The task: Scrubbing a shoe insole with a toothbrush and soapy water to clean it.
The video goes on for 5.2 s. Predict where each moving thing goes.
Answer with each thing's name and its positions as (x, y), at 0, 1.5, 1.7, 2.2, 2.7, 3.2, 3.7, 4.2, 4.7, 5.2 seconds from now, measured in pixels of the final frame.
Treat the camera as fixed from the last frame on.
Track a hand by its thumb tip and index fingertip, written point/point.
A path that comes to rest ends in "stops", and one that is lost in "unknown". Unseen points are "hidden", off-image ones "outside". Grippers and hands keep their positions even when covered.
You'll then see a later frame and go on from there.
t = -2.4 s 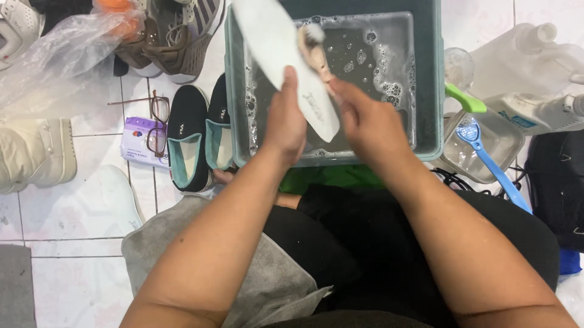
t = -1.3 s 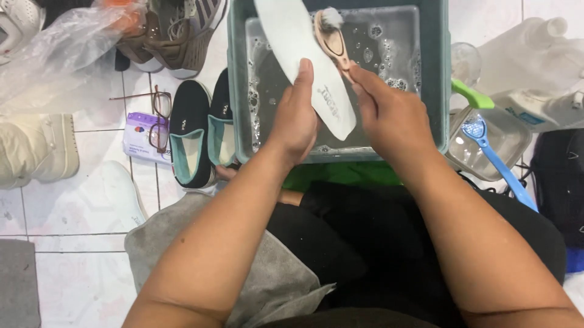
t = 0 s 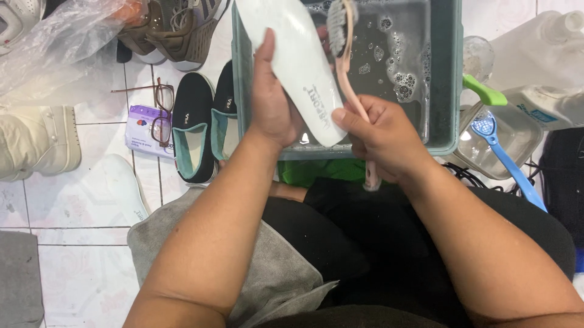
white shoe insole: (296, 56) (329, 104) (314, 104) (324, 109) (326, 115) (322, 100) (322, 96) (328, 101) (323, 100) (320, 98)
pale pink scrub brush: (351, 93) (354, 71) (331, 105) (333, 98) (341, 87) (381, 58) (336, 83) (333, 86) stops
left hand: (269, 37)/(324, 30) (318, 95)/(323, 51) (320, 87)/(313, 45) (323, 96)/(315, 49) (324, 103)/(334, 67) (319, 84)/(332, 44) (309, 79)/(309, 32) (317, 85)/(316, 43) (318, 78)/(292, 20) (298, 60)/(296, 43)
right hand: (337, 115)/(343, 122) (362, 93)/(350, 79) (344, 115)/(336, 110) (350, 112)/(339, 100) (362, 108)/(345, 89) (393, 68)/(380, 59) (353, 108)/(336, 80) (352, 115)/(334, 87) (350, 115)/(333, 87) (343, 109)/(327, 84)

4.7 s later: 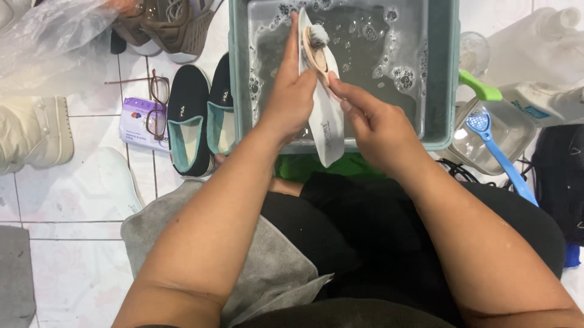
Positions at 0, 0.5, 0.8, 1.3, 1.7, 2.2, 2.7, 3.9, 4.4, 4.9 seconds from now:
white shoe insole: (322, 93) (318, 92) (317, 100) (316, 97) (311, 99) (306, 95) (306, 92) (322, 103) (314, 94) (309, 87)
pale pink scrub brush: (332, 80) (328, 78) (328, 83) (327, 82) (333, 78) (331, 73) (329, 67) (340, 59) (337, 66) (336, 69)
left hand: (317, 71)/(292, 11) (298, 51)/(295, 35) (295, 48)/(315, 51) (293, 46)/(312, 53) (294, 46)/(311, 45) (287, 45)/(305, 48) (284, 42)/(298, 39) (307, 58)/(321, 60) (297, 52)/(311, 57) (284, 41)/(300, 41)
right hand: (348, 108)/(333, 80) (342, 102)/(326, 77) (344, 109)/(329, 82) (342, 109)/(328, 81) (350, 108)/(332, 77) (349, 103)/(330, 71) (348, 99)/(329, 68) (352, 91)/(337, 62) (354, 97)/(338, 67) (352, 98)/(337, 67)

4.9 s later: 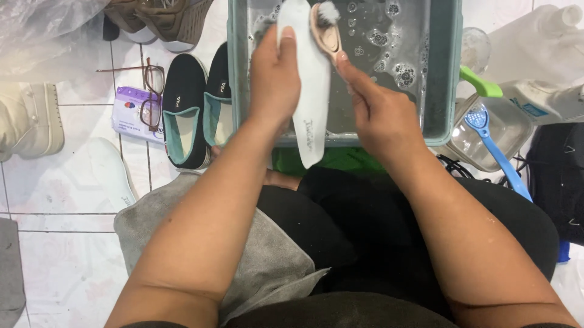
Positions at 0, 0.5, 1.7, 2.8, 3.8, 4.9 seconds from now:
white shoe insole: (312, 80) (312, 83) (339, 100) (309, 74) (308, 66) (345, 88)
pale pink scrub brush: (340, 62) (339, 65) (352, 51) (359, 78) (342, 52) (396, 45)
left hand: (288, 31)/(304, 32) (290, 33)/(305, 32) (330, 60)/(333, 58) (289, 28)/(299, 20) (257, 18)/(263, 4) (337, 91)/(362, 59)
right hand: (355, 92)/(341, 60) (357, 96)/(342, 65) (368, 87)/(352, 52) (370, 88)/(357, 73) (357, 79)/(348, 46) (403, 59)/(400, 49)

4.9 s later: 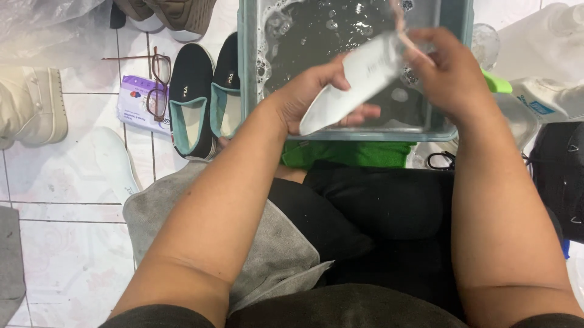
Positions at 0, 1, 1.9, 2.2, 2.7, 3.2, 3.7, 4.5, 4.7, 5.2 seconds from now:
white shoe insole: (354, 82) (292, 51) (332, 46) (302, 54) (324, 74) (307, 70) (304, 72) (306, 71) (320, 79) (327, 89)
pale pink scrub brush: (406, 40) (314, 95) (378, 75) (345, 81) (354, 51) (334, 78) (331, 78) (332, 86) (357, 53) (373, 36)
left hand: (348, 84)/(372, 53) (270, 20)/(305, 26) (305, 12)/(332, 8) (282, 10)/(312, 6) (286, 14)/(354, 27) (293, 9)/(328, 35) (281, 19)/(323, 37) (293, 14)/(330, 38) (328, 40)/(336, 21) (325, 29)/(343, 40)
right hand: (413, 54)/(410, 44) (333, 117)/(318, 96) (355, 89)/(359, 95) (342, 92)/(344, 89) (364, 80)/(352, 57) (357, 95)/(343, 67) (349, 97)/(335, 70) (356, 103)/(341, 73) (371, 70)/(360, 46) (384, 49)/(373, 37)

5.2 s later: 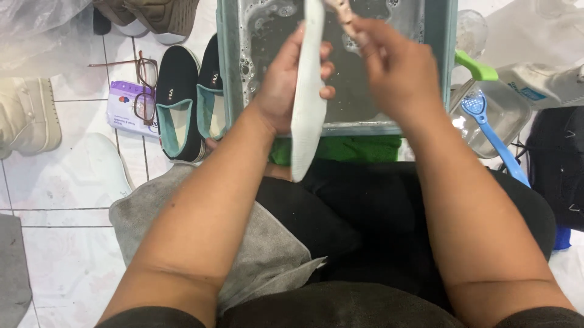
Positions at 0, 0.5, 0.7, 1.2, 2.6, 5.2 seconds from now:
white shoe insole: (309, 86) (300, 96) (309, 100) (314, 100) (316, 113) (317, 111)
pale pink scrub brush: (352, 29) (390, 35) (363, 55) (427, 18) (381, 65) (373, 72)
left hand: (302, 24)/(322, 35) (319, 35)/(347, 33) (332, 55)/(363, 53) (339, 53)/(356, 71) (350, 63)/(357, 88) (345, 66)/(359, 85)
right hand: (364, 42)/(353, 30) (406, 15)/(424, 46) (385, 29)/(394, 59) (444, 9)/(466, 37) (410, 20)/(430, 56) (405, 29)/(427, 65)

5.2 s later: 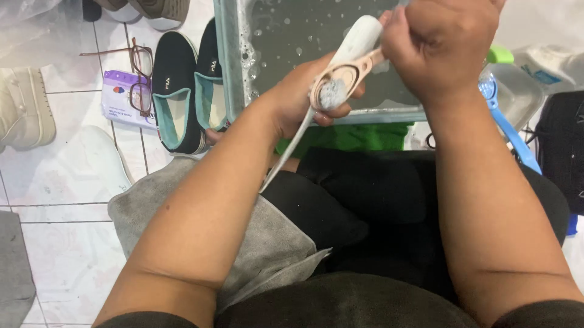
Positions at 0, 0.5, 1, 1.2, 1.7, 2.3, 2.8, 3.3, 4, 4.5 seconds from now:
white shoe insole: (319, 98) (320, 93) (327, 92) (312, 96) (305, 93) (307, 92) (301, 92) (305, 92) (314, 99) (310, 92)
pale pink scrub brush: (378, 56) (391, 35) (359, 68) (347, 80) (334, 89) (370, 50) (325, 92) (324, 92) (358, 62) (316, 120)
left hand: (349, 49)/(364, 70) (346, 50)/(354, 70) (351, 43)/(360, 77) (342, 38)/(366, 37) (330, 42)/(330, 66) (323, 32)/(358, 25) (318, 34)/(351, 26) (319, 32)/(356, 36) (330, 29)/(374, 43) (313, 25)/(354, 36)
right hand: (413, 7)/(436, 46) (395, 5)/(406, 42) unknown

